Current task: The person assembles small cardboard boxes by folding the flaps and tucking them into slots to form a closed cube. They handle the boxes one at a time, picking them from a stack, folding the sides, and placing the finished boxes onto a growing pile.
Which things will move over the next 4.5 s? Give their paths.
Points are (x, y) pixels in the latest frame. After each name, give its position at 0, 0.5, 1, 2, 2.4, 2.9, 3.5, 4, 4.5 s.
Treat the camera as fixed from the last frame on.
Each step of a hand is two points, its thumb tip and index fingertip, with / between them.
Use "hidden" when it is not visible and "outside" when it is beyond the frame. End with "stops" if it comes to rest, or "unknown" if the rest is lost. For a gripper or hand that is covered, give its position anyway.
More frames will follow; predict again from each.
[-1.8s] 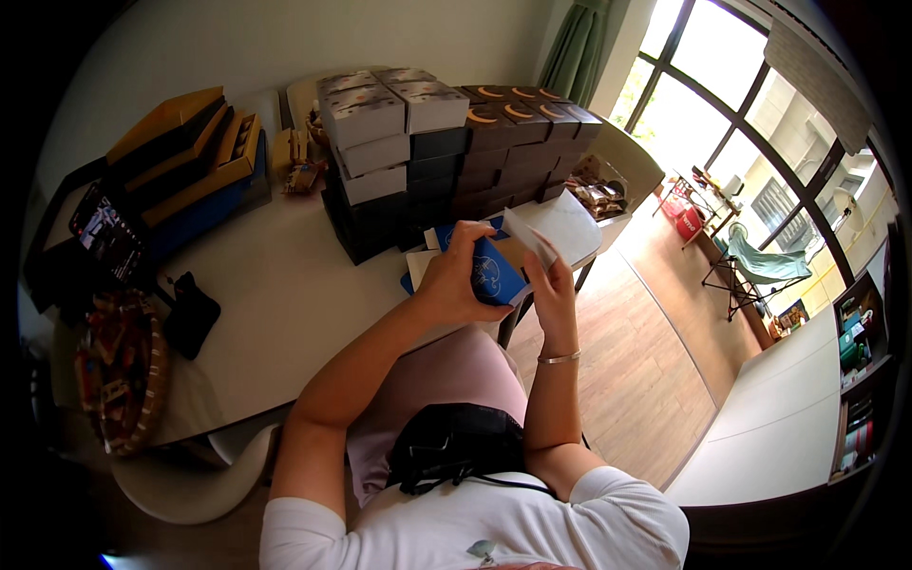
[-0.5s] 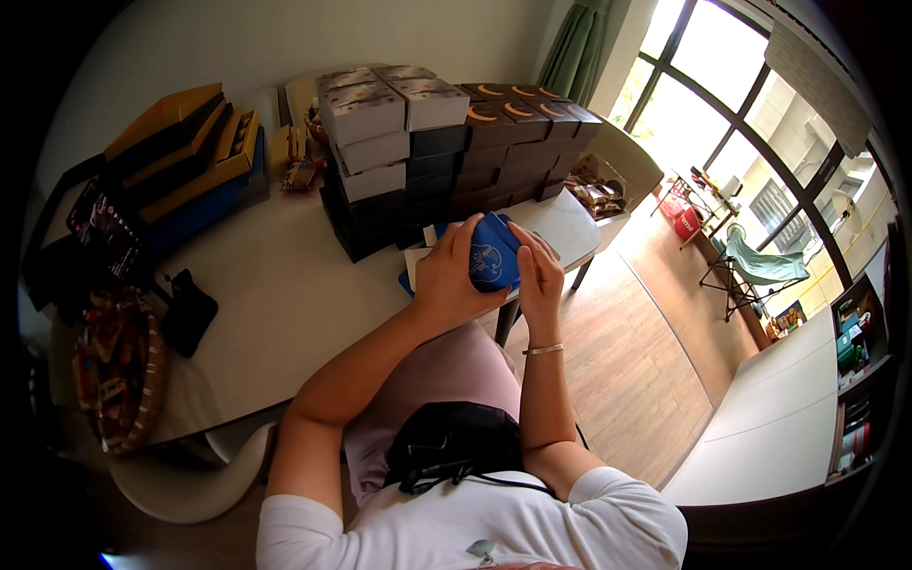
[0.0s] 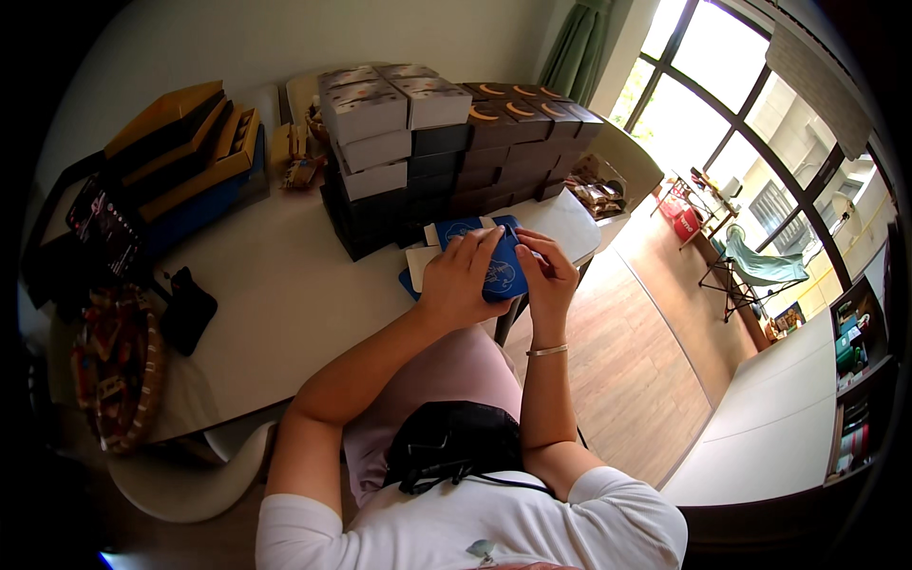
left hand: (503, 293)/(500, 225) (504, 288)/(493, 220) (507, 306)/(513, 243) (470, 223)/(486, 233) (489, 246)/(489, 242) (507, 296)/(491, 224) (506, 292)/(476, 222) (507, 292)/(484, 214) (503, 289)/(487, 211)
right hand: (515, 250)/(522, 233) (500, 255)/(506, 228) (508, 272)/(527, 226) (510, 256)/(519, 232) (528, 251)/(516, 241) (529, 244)/(520, 246) (512, 254)/(510, 234) (500, 260)/(505, 236) (517, 246)/(512, 227)

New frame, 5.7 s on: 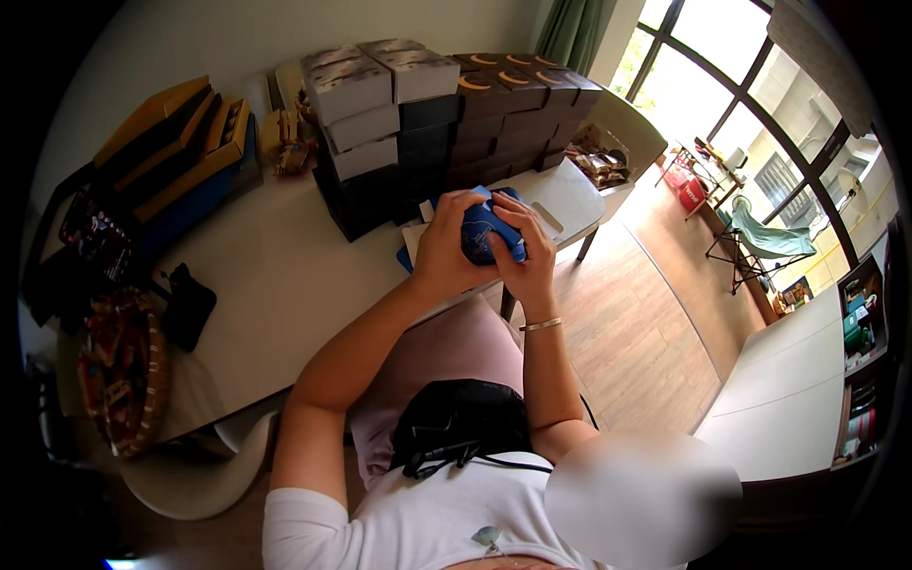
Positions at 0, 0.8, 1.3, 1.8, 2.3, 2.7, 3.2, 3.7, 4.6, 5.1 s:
small blue and cream cardboard box: (489, 229) (489, 211) (552, 102) (472, 36) (453, 50) stops
small blue and cream cardboard box: (433, 208) (433, 208) (433, 208) (433, 208) (433, 208) (433, 208) (473, 229) (495, 231) (485, 219) (477, 221)
left hand: (505, 260)/(485, 195) (488, 231)/(467, 181) (534, 111)/(507, 76) (412, 48)/(389, 40) (427, 59)/(387, 48) (485, 92)/(474, 85) (472, 261)/(459, 214) (474, 247)/(494, 218) (479, 228)/(470, 202) (475, 226)/(462, 194)
right hand: (490, 236)/(498, 206) (491, 251)/(510, 186) (516, 149)/(565, 116) (461, 49)/(494, 33) (447, 64)/(467, 45) (518, 132)/(521, 128) (489, 220)/(501, 207) (520, 221)/(536, 200) (487, 229)/(495, 205) (519, 179)/(496, 187)

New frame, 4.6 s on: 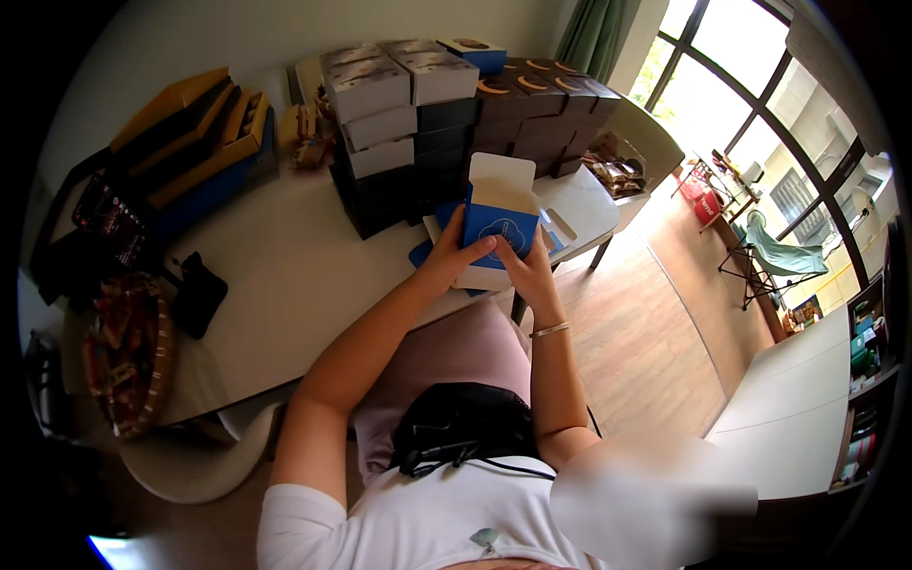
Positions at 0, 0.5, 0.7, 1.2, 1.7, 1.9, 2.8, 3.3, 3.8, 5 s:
small blue and cream cardboard box: (500, 225) (491, 226) (501, 234) (511, 253) (512, 260) (511, 263) (509, 244) stops
left hand: (494, 233)/(486, 206) (490, 231)/(479, 199) (494, 241)/(481, 199) (508, 256)/(495, 195) (507, 262)/(503, 206) (502, 246)/(503, 221) (516, 295)/(502, 199) (514, 279)/(489, 185) (512, 273)/(487, 185) (512, 271)/(500, 201)
right hand: (502, 234)/(511, 211) (536, 186)/(512, 193) (538, 190)/(519, 190) (540, 221)/(528, 214) (539, 222)/(527, 217) (542, 220)/(530, 215) (542, 222)/(542, 209) (511, 230)/(520, 202) (525, 216)/(516, 204) (502, 234)/(512, 207)

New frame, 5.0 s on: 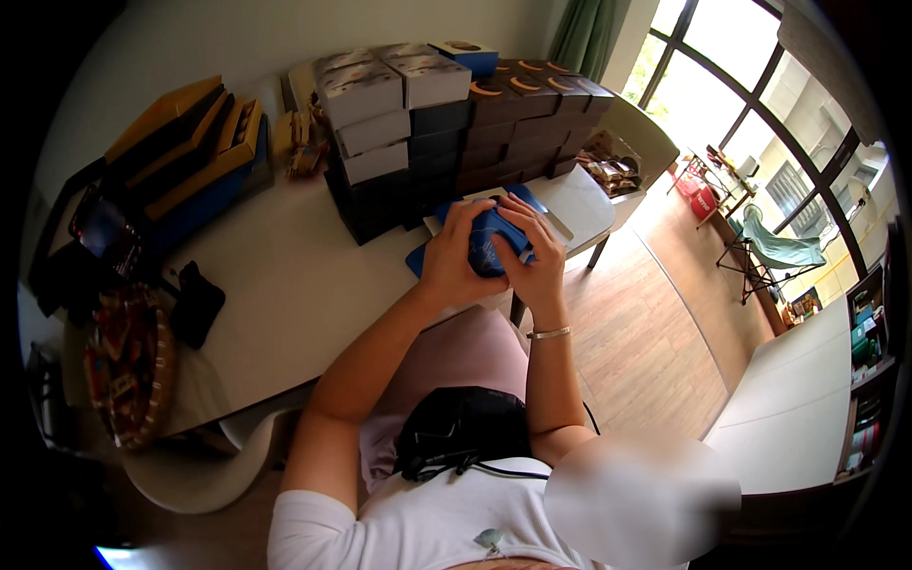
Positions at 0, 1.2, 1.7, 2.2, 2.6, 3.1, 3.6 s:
left hand: (506, 273)/(492, 204) (502, 253)/(491, 207) (463, 205)/(486, 213) (476, 219)/(488, 223) (477, 215)/(491, 223) (486, 223)/(489, 222) (512, 280)/(490, 207)
right hand: (495, 236)/(504, 209) (517, 238)/(541, 195) (514, 239)/(518, 209) (539, 225)/(521, 216) (539, 224)/(523, 217) (520, 224)/(510, 222) (531, 220)/(520, 225)

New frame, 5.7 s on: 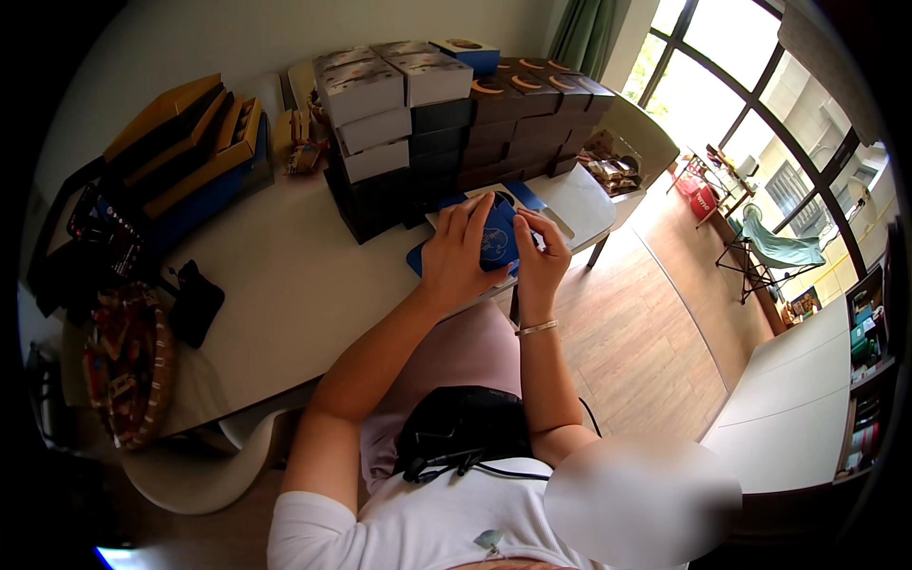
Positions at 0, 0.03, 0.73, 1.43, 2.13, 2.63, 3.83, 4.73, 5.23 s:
small blue and cream cardboard box: (499, 235) (498, 235) (485, 227) (494, 221) (546, 147) (498, 71) stops
small blue and cream cardboard box: (477, 197) (477, 197) (477, 197) (477, 197) (477, 197) (477, 197) (496, 218) (512, 218) (509, 204)
left hand: (502, 263)/(494, 196) (502, 263)/(495, 197) (507, 252)/(475, 193) (467, 215)/(477, 191) (500, 130)/(501, 108) (446, 96)/(439, 70) (461, 229)/(477, 220) (479, 196)/(486, 190) (506, 229)/(483, 182)
right hand: (519, 218)/(519, 213) (518, 218)/(519, 214) (495, 238)/(504, 210) (487, 260)/(524, 185) (550, 194)/(581, 135) (483, 84)/(518, 68) (497, 249)/(510, 224) (546, 206)/(544, 201) (525, 204)/(538, 165)

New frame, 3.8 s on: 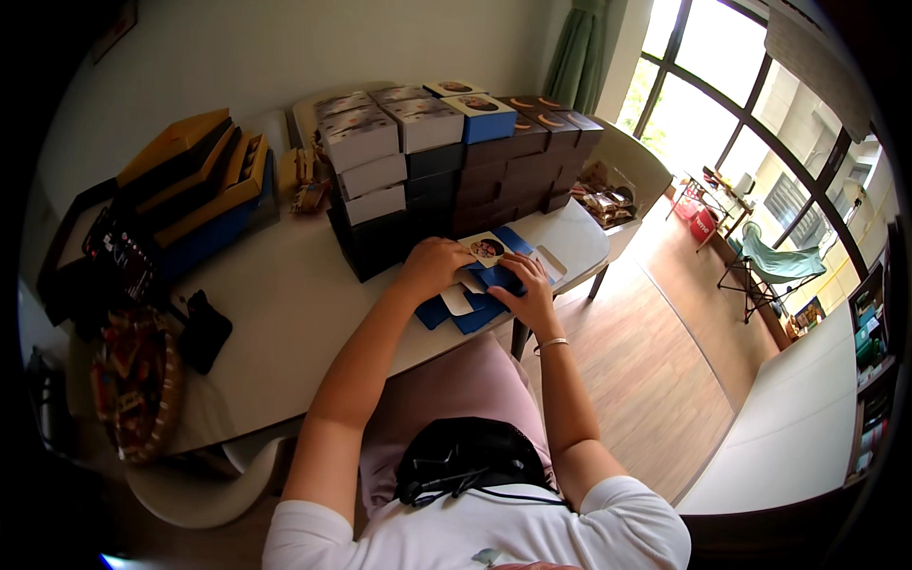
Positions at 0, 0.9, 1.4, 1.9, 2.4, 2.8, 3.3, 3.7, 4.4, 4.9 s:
small blue and cream cardboard box: (489, 256) (500, 257) (494, 244) (510, 278) (504, 279) (509, 280) (506, 291) (520, 281) stops
left hand: (458, 267)/(473, 258) (472, 235)/(480, 229) (498, 267)/(476, 222) (509, 297)/(493, 227) (500, 301)/(488, 250) (513, 294)/(509, 250) (493, 262)/(499, 254) (522, 320)/(511, 237) stops
right hand: (492, 286)/(504, 261) (536, 243)/(535, 237) (513, 242)/(527, 204) (546, 252)/(531, 240) (542, 257)/(526, 245) (542, 257)/(529, 242) (543, 258)/(528, 245) (558, 256)/(550, 243) (566, 255)/(564, 247) (554, 255)/(549, 246)

